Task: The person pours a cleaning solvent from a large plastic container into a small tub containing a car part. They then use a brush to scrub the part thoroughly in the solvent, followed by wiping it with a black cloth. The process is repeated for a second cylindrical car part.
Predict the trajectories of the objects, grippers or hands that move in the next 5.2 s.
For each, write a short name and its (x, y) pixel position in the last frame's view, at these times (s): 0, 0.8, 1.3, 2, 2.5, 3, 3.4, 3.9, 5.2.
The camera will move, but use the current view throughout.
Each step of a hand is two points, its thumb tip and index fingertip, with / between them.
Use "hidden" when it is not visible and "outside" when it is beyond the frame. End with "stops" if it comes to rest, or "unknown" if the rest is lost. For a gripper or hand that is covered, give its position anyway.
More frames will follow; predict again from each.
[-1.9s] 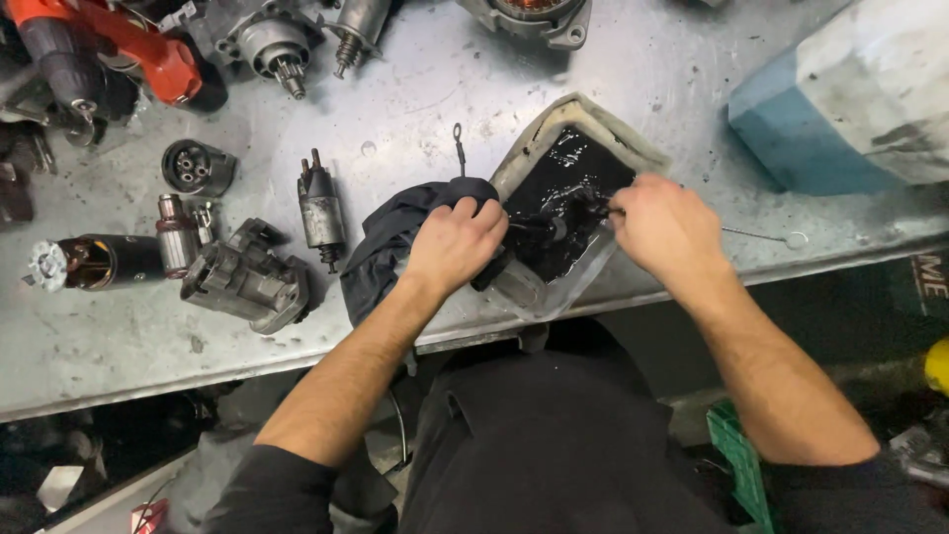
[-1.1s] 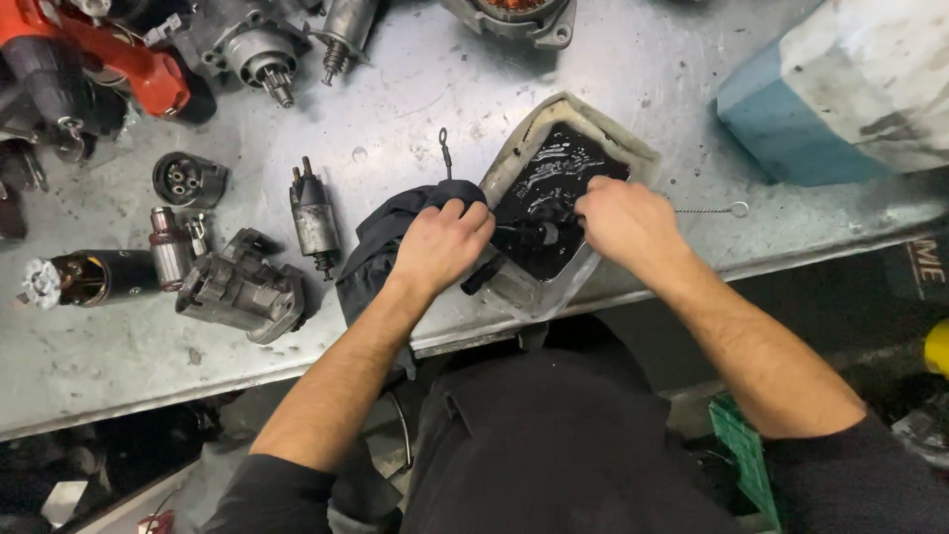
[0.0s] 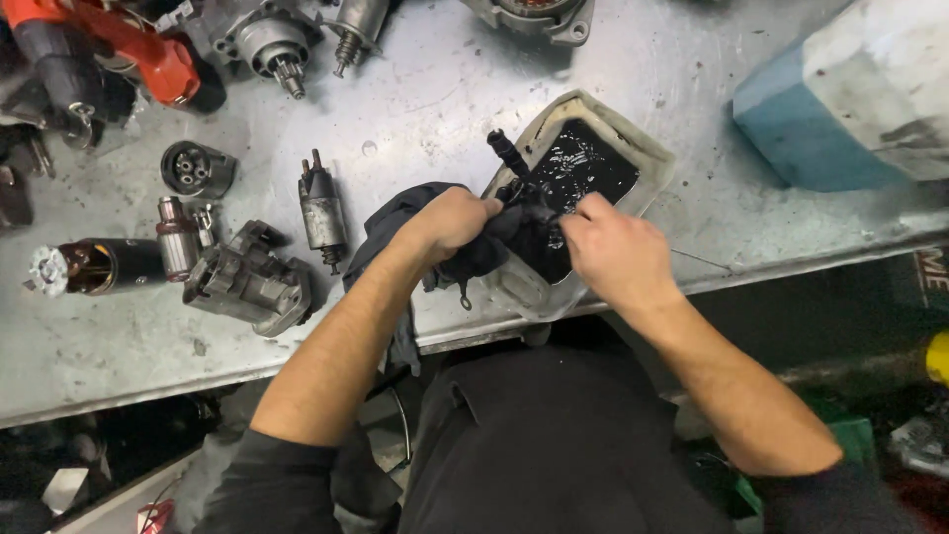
black brush with wire loop handle: (556, 221) (542, 207) (554, 198) (547, 215) (551, 208) (554, 207) (551, 214) (579, 184) (682, 192)
black cloth: (394, 230) (401, 231) (401, 228) (399, 227) (397, 229) (401, 224) (406, 221) (407, 222) (417, 218)
black car part with two wires: (522, 197) (513, 195) (514, 196) (512, 199) (513, 199) (512, 195) (518, 194) (514, 196) (570, 165)
left hand: (499, 203)/(486, 225) (491, 204)/(478, 232) (491, 204)/(484, 234) (493, 210)/(485, 230) (494, 209)/(487, 235) (498, 208)/(495, 231) (500, 209)/(496, 230) (497, 209)/(495, 233) (539, 152)/(536, 150)
right hand: (573, 233)/(574, 231) (565, 226)/(559, 220) (567, 225)/(572, 224) (557, 223)/(555, 213) (573, 220)/(570, 213) (574, 224)/(565, 217) (572, 221)/(563, 213) (598, 195)/(598, 196) (694, 205)/(700, 189)

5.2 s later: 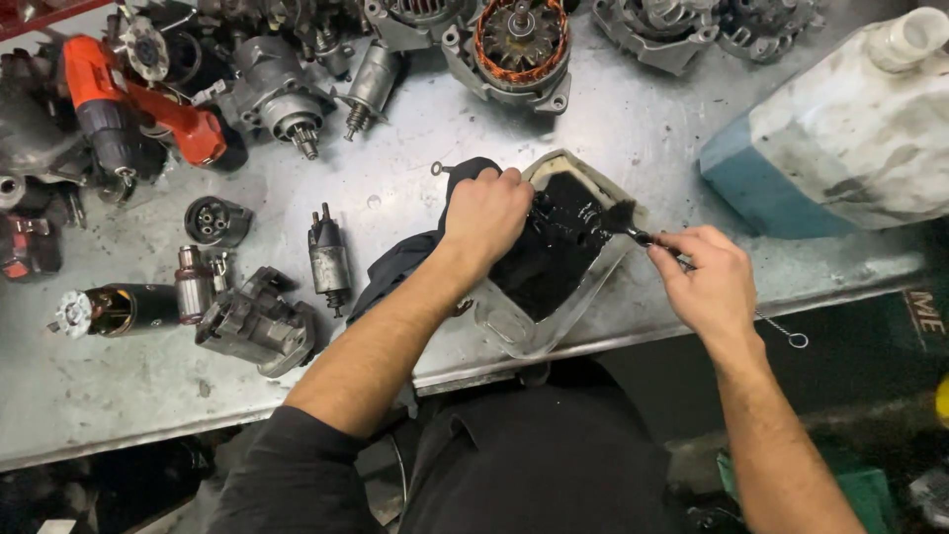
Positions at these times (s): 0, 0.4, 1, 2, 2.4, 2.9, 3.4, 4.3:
black brush with wire loop handle: (644, 237) (651, 240) (637, 250) (603, 253) (595, 248) (648, 275) (648, 271) (675, 276)
black cloth: (408, 264) (400, 257) (450, 231) (396, 254) stops
black car part with two wires: (546, 215) (529, 195) (539, 199) (532, 207) stops
cylindrical metal solenoid: (328, 260) (328, 260) (328, 260) (328, 260) (315, 249) (314, 244) (315, 278) (313, 236)
left hand: (516, 203)/(514, 202) (506, 193)/(504, 190) (431, 191)/(443, 175) (221, 307)/(206, 296) (337, 261)/(303, 264) (346, 263)/(296, 268) (293, 216)/(269, 218) (339, 254)/(296, 248)
right hand: (655, 249)/(659, 234) (659, 251)/(664, 237) (645, 259)/(650, 247) (610, 262)/(619, 251) (601, 258)/(606, 243) (662, 288)/(668, 276) (664, 284)/(670, 276) (690, 292)/(694, 278)

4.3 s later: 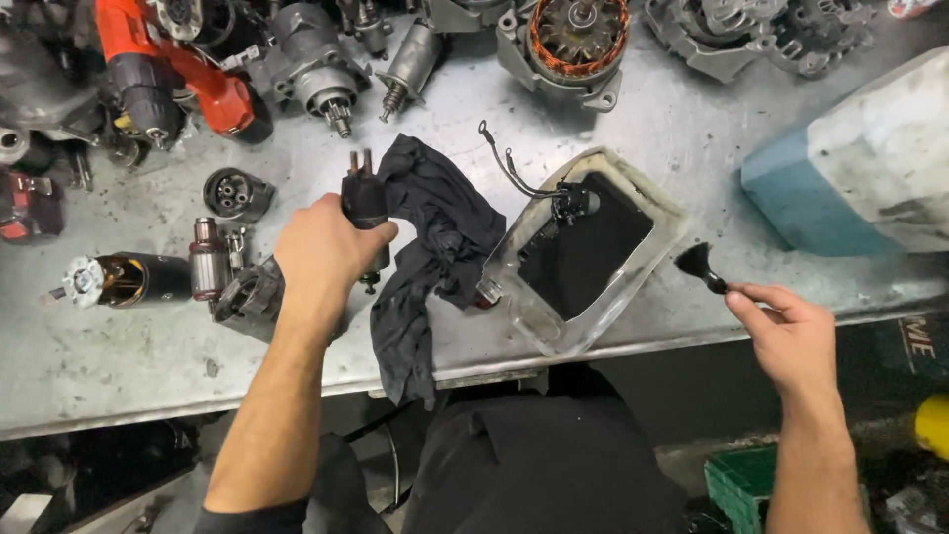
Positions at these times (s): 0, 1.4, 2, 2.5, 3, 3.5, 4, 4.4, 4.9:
black brush with wire loop handle: (718, 283) (739, 237) (671, 258) (634, 271) (652, 270) (657, 270) (641, 290) (587, 281) (557, 250)
black cloth: (440, 245) (440, 245) (387, 292) (438, 291) (474, 288) (480, 291) (334, 257) (339, 244) (339, 244)
cylindrical metal solenoid: (365, 215) (582, 256) stops
left hand: (392, 236)/(345, 227) (531, 210)/(509, 222) (375, 271)/(358, 276) (469, 309)/(449, 326) (555, 298)/(548, 278) (536, 299)/(528, 290) (278, 242)/(267, 237) (486, 277)/(467, 257) (483, 282)/(478, 268)
right hand: (733, 299)/(736, 286) (752, 248)/(755, 236) (681, 271)/(682, 255) (644, 284)/(646, 274) (658, 282)/(662, 269) (665, 283)/(670, 267) (650, 299)/(655, 290) (603, 304)/(606, 305) (571, 255)/(574, 256)

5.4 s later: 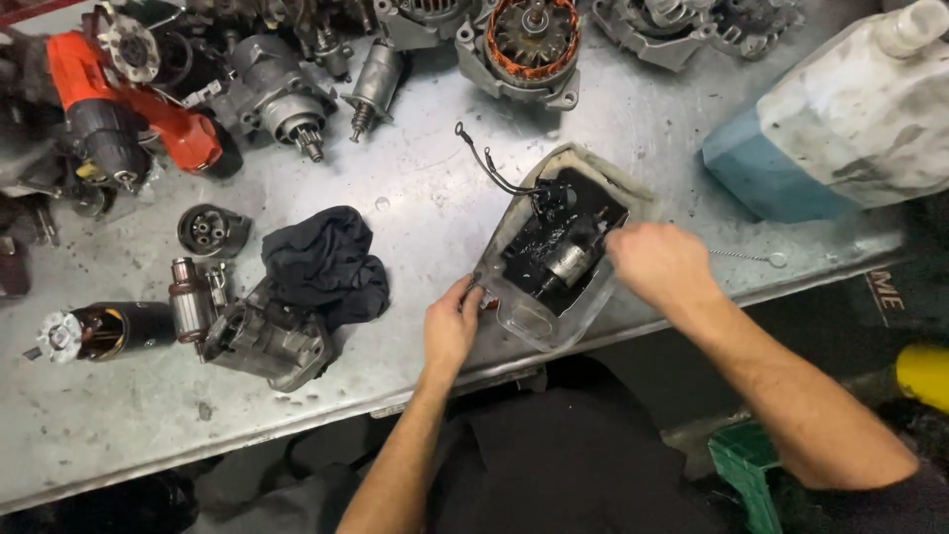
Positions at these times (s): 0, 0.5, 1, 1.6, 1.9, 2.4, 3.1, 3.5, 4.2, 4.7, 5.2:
black brush with wire loop handle: (605, 236) (614, 263) (590, 264) (580, 244) (591, 221) (580, 237) (584, 239) (592, 231) (636, 210) (554, 277) (554, 281)
right hand: (616, 260)/(621, 261) (627, 273)/(637, 276) (606, 271)/(615, 274) (591, 259)/(601, 263) (599, 236)/(607, 240) (597, 241)/(608, 246) (597, 249)/(610, 253) (599, 248)/(605, 251) (642, 218)/(650, 219) (575, 293)/(578, 293) (573, 302)/(575, 300)

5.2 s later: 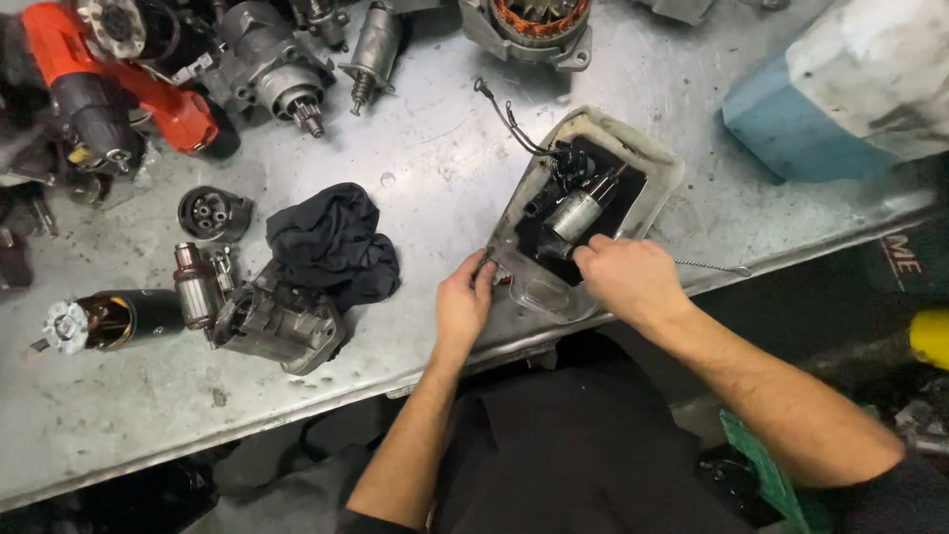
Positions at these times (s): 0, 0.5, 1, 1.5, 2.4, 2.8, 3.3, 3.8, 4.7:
black brush with wire loop handle: (571, 251) (608, 244) (600, 202) (598, 218) (629, 224) (608, 249) (626, 239) (662, 237) (679, 244)
cylindrical metal solenoid: (577, 212) (577, 212) (577, 212) (577, 212) (577, 212) (644, 208) hidden hidden (616, 216)
left hand: (491, 264)/(485, 249) (493, 265)/(486, 250) (493, 265)/(486, 250) (493, 265)/(486, 250) (488, 255)/(473, 237) (661, 155)/(652, 149) (663, 158)/(656, 158) (660, 164)/(653, 160) (635, 141)/(634, 134)
right hand: (591, 272)/(593, 270) (634, 252)/(637, 253) (614, 210)/(619, 207) (614, 230)/(623, 234) (642, 248)/(645, 248) (632, 260)/(632, 259) (638, 252)/(633, 249) (689, 252)/(689, 256) (691, 253)/(695, 250)

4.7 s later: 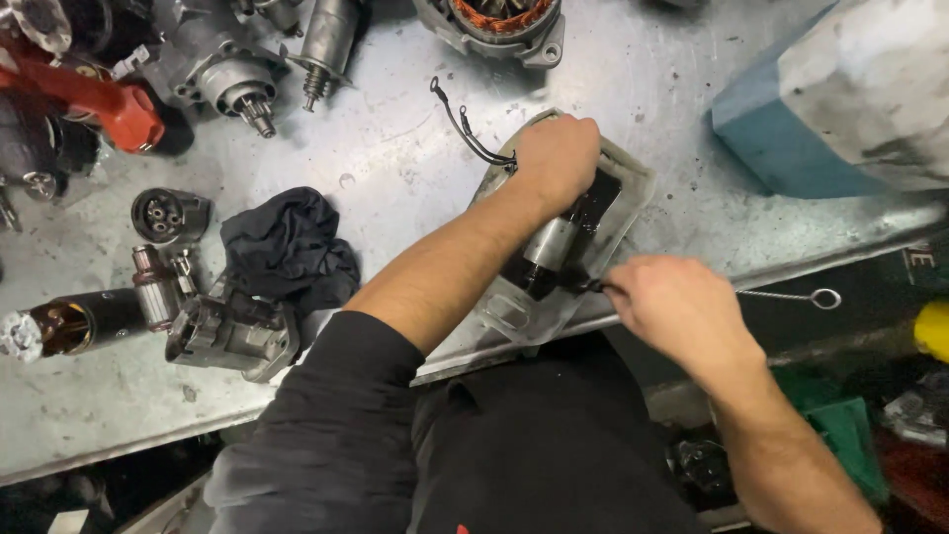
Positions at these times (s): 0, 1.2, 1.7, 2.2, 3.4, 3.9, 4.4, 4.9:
black brush with wire loop handle: (599, 285) (519, 237) (563, 255) (536, 256) (536, 234) (540, 264) (513, 273) (550, 243)
black cloth: (286, 249) (286, 249) (286, 249) (274, 241) stops
cylindrical metal solenoid: (552, 240) (490, 256) stops
left hand: (574, 159)/(576, 150) (380, 299)/(370, 284) (310, 280)/(296, 264) (316, 273)/(277, 252) (315, 263)/(293, 252) (321, 261)/(298, 249) (329, 265)/(303, 256) (332, 268)/(306, 260)
right hand: (609, 297)/(617, 292) (532, 263)/(537, 262) (574, 267)/(573, 261) (565, 275)/(559, 265) (546, 261)/(542, 255) (552, 282)/(551, 280) (543, 276)/(551, 279) (541, 272)/(540, 266)

